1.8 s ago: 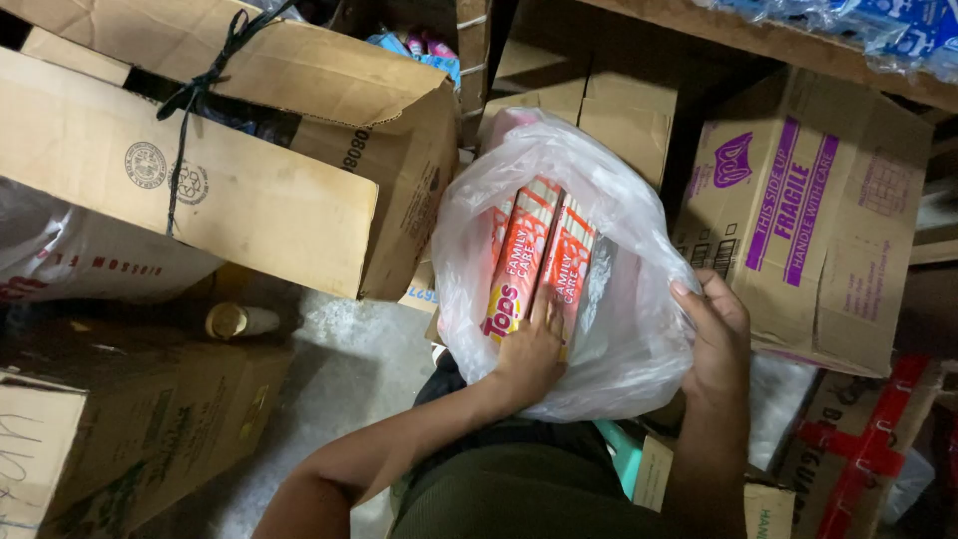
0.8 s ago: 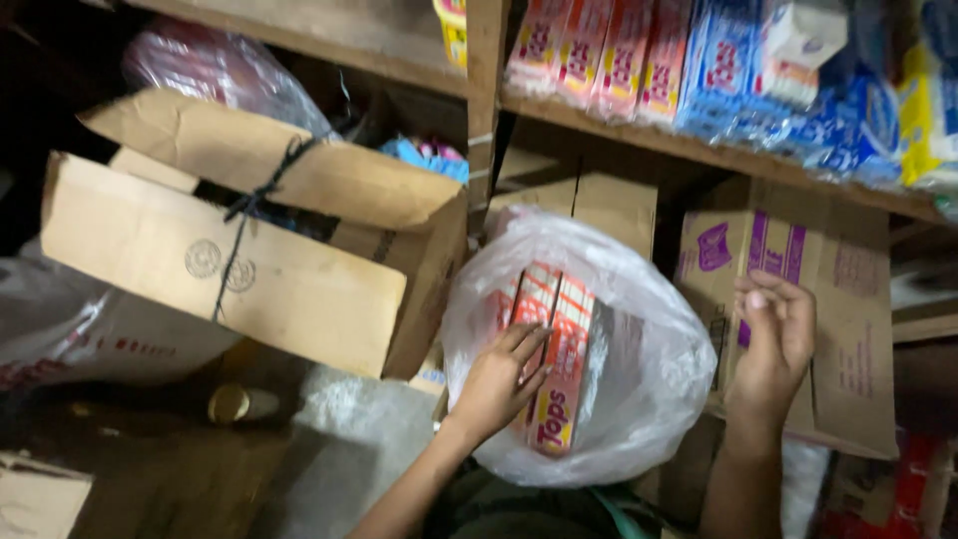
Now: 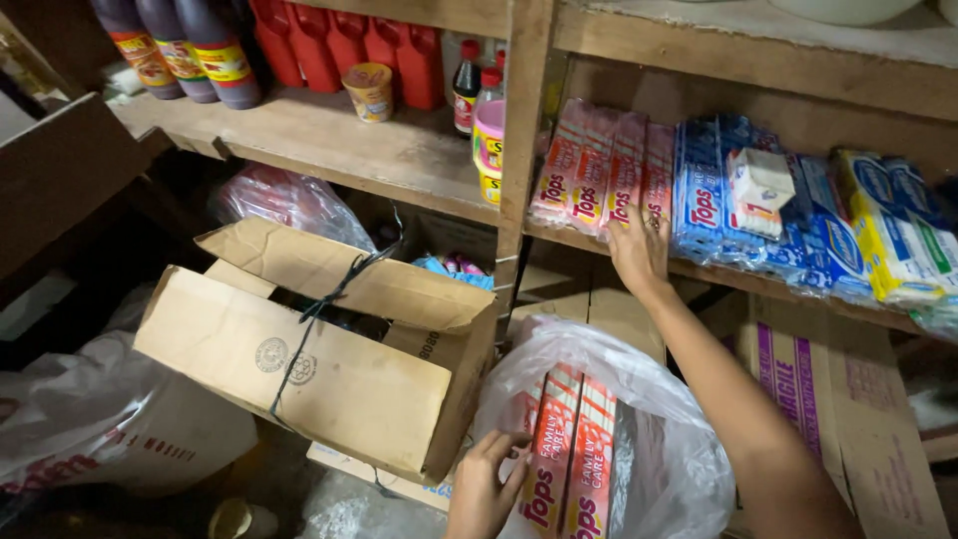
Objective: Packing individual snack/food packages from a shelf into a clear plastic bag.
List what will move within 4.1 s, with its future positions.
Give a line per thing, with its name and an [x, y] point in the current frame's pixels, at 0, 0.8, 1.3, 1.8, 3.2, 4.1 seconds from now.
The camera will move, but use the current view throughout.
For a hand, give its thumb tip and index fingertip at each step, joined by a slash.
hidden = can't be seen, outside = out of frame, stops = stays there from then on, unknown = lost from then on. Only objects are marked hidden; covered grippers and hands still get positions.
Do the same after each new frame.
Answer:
clear plastic bag: [606, 437] [606, 437] [606, 437] [599, 455] [595, 428] [589, 423]
pink Tops pack: [626, 168] [625, 201] [612, 274] [545, 400] [558, 418] [553, 418]
left hand: [525, 459]/[526, 440] [545, 390]/[557, 377] [602, 291]/[617, 297] [517, 441]/[527, 417] [592, 475]/[581, 457] [591, 486]/[577, 427]
right hand: [612, 238]/[610, 222] [623, 278]/[614, 264] [607, 373]/[598, 361] [640, 408]/[668, 371] [659, 375]/[659, 376] [659, 384]/[660, 387]

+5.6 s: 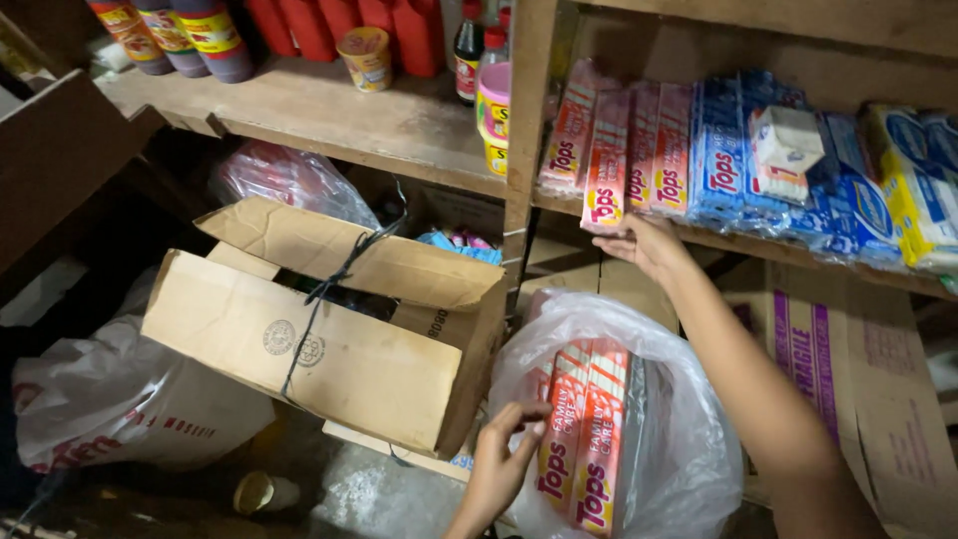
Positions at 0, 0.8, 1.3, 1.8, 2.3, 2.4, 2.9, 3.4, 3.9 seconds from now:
clear plastic bag: [617, 419] [617, 419] [617, 419] [602, 417] [606, 411] [605, 411] [600, 399] [602, 404] [602, 406]
pink Tops pack: [606, 159] [593, 282] [623, 383] [650, 514] [583, 425] [572, 417] [554, 413] [555, 408] [553, 426]
left hand: [541, 426]/[547, 412] [584, 326]/[588, 318] [612, 480]/[609, 446] [528, 458]/[513, 410] [508, 455]/[515, 400] [508, 457]/[515, 401] [504, 455]/[520, 406] stops
right hand: [619, 222]/[612, 215] [625, 383]/[620, 388] [632, 379]/[613, 365] [647, 500]/[619, 491] [585, 408]/[572, 405] [577, 393]/[567, 391] [561, 399]/[558, 382] [566, 400]/[574, 377] [571, 406]/[583, 380]

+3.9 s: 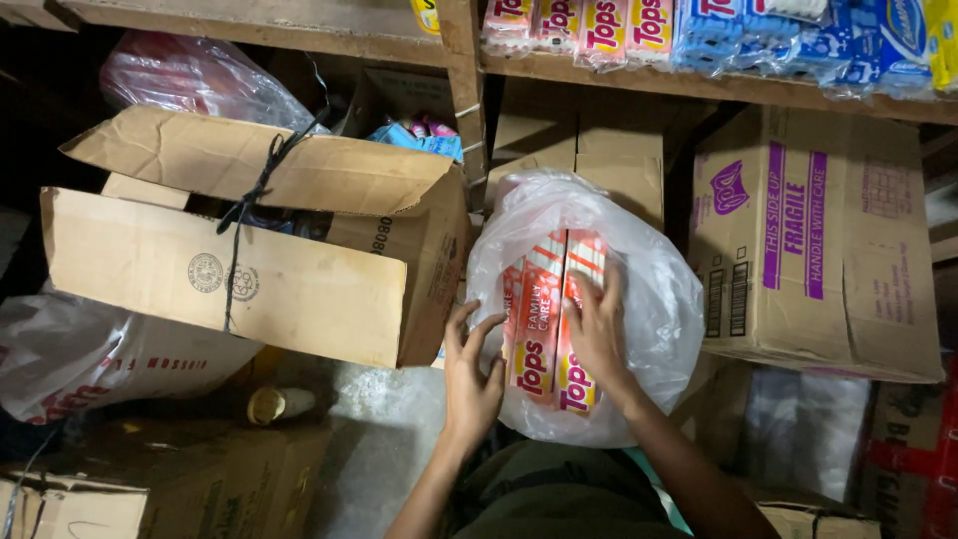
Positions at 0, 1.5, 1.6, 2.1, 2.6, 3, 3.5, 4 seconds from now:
clear plastic bag: [584, 307] [577, 313] [577, 313] [577, 313] [577, 313] [577, 313] [578, 327] [586, 321]
pink Tops pack: hidden outside outside outside [537, 24] [538, 28] [657, 272] [635, 386]
left hand: [498, 362]/[501, 315] [470, 355]/[451, 316] [468, 352]/[450, 317] [474, 359]/[468, 323] [474, 352]/[480, 334] [476, 358]/[478, 334] [499, 361]/[489, 326] [490, 364]/[478, 302]
right hand: [562, 303]/[572, 274] [547, 50]/[554, 42] [538, 40]/[551, 26] [561, 42]/[566, 40] [586, 97]/[574, 101] [555, 86]/[546, 82] [781, 353]/[759, 318] [726, 422]/[713, 392]

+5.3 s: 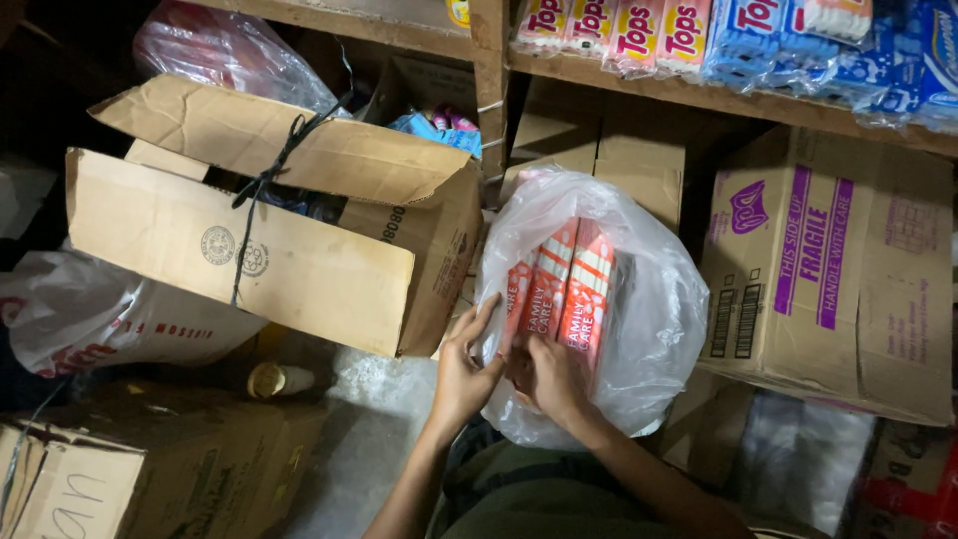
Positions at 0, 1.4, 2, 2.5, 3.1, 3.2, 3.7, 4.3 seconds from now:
pink Tops pack: [686, 34] [686, 34] outside [691, 68] [682, 100] [684, 118] [697, 329] [616, 355]
left hand: [505, 356]/[497, 294] [499, 354]/[492, 298] [491, 361]/[483, 310] [500, 363]/[494, 318] [504, 365]/[506, 326] [505, 366]/[511, 328] [569, 385]/[576, 351] [559, 461]/[552, 444]
right hand: [518, 369]/[520, 349] [627, 135]/[624, 131] [681, 76]/[683, 81] [682, 164]/[673, 168] [681, 157]/[668, 148] [686, 188]/[675, 178] [797, 425]/[773, 394] [679, 426]/[662, 403]

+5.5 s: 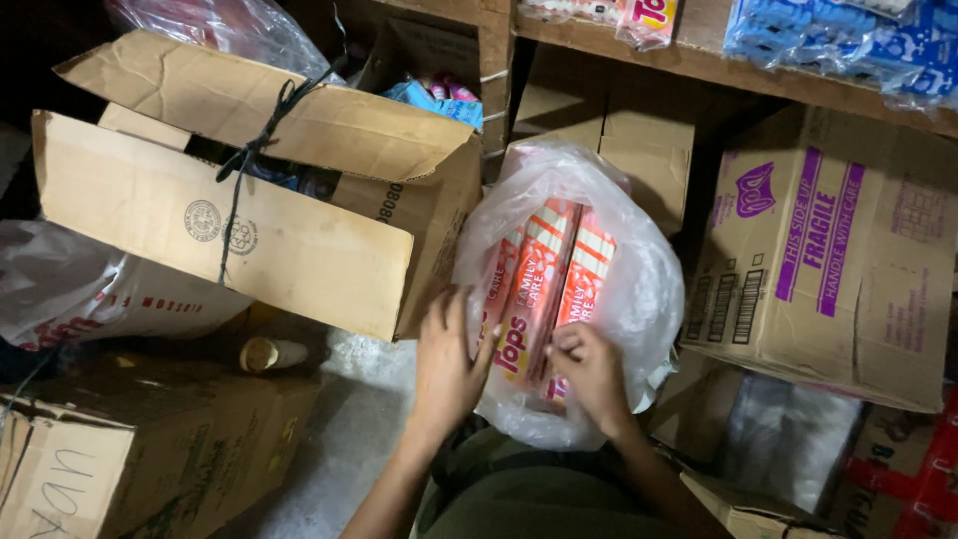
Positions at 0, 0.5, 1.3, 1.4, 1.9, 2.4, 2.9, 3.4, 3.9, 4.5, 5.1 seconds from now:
clear plastic bag: [569, 295] [588, 288] [599, 275] [599, 269] [643, 277] [631, 311] [612, 305] [642, 309] [630, 317] [620, 293] [628, 320]
pink Tops pack: [579, 304] [576, 300] [613, 246] [613, 231] hidden hidden hidden [622, 324] stops
pink Tops pack: [648, 19] [648, 19] [648, 19] [648, 19] [648, 19] [648, 19] [648, 19] [648, 19] [648, 19] outside [721, 83]
left hand: [499, 331]/[471, 290] [493, 331]/[486, 318] [597, 344]/[611, 322] [607, 345]/[621, 324] [576, 270]/[581, 259] [605, 283]/[601, 254] [584, 281]/[563, 230] [543, 308]/[551, 239] [519, 294]/[524, 241] [528, 292]/[526, 248] [591, 292]/[603, 266]
right hand: [548, 351]/[551, 338] [648, 318]/[654, 311] [627, 289]/[627, 275] [606, 276]/[618, 254] [655, 277]/[644, 277] [652, 318]/[634, 317] [642, 302]/[639, 296] [736, 306]/[783, 282] [688, 116]/[695, 96] [673, 52]/[671, 51] [759, 185]/[744, 179]

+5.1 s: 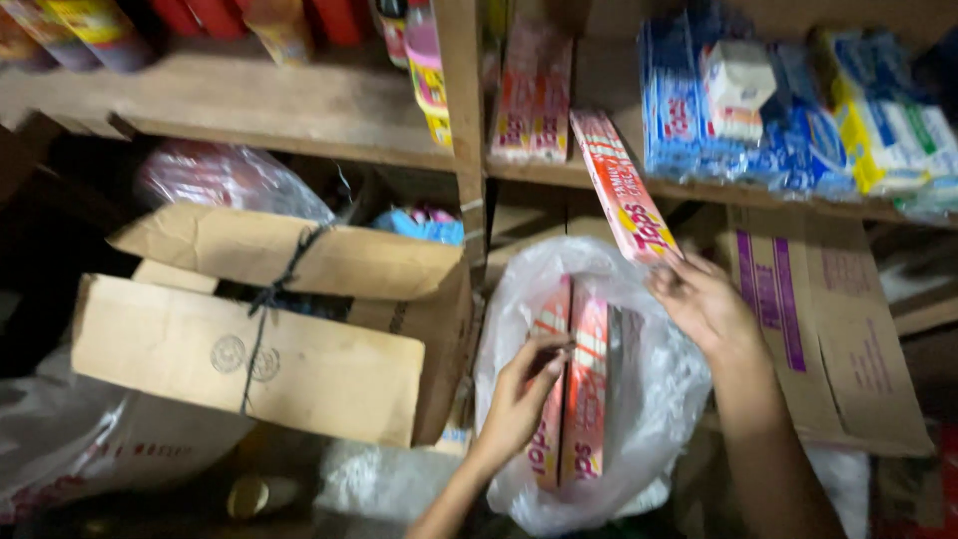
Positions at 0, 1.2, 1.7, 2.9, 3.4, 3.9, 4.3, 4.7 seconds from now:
clear plastic bag: [591, 382] [588, 373] [594, 383] [597, 386] [571, 379] [579, 387] [590, 398] [581, 395]
pink Tops pack: [623, 187] [538, 441] [583, 385] stops
left hand: [555, 361]/[562, 337] [541, 411]/[548, 385] [574, 356]/[566, 326] [492, 393]/[471, 377] [505, 380]/[496, 357] [527, 387]/[534, 365] stops
right hand: [676, 258]/[663, 255] [666, 402]/[670, 371] [677, 416]/[680, 381] [696, 414]/[705, 372] [634, 394]/[645, 364] [660, 367]/[662, 336] [581, 225]/[586, 193] [543, 189]/[539, 152]

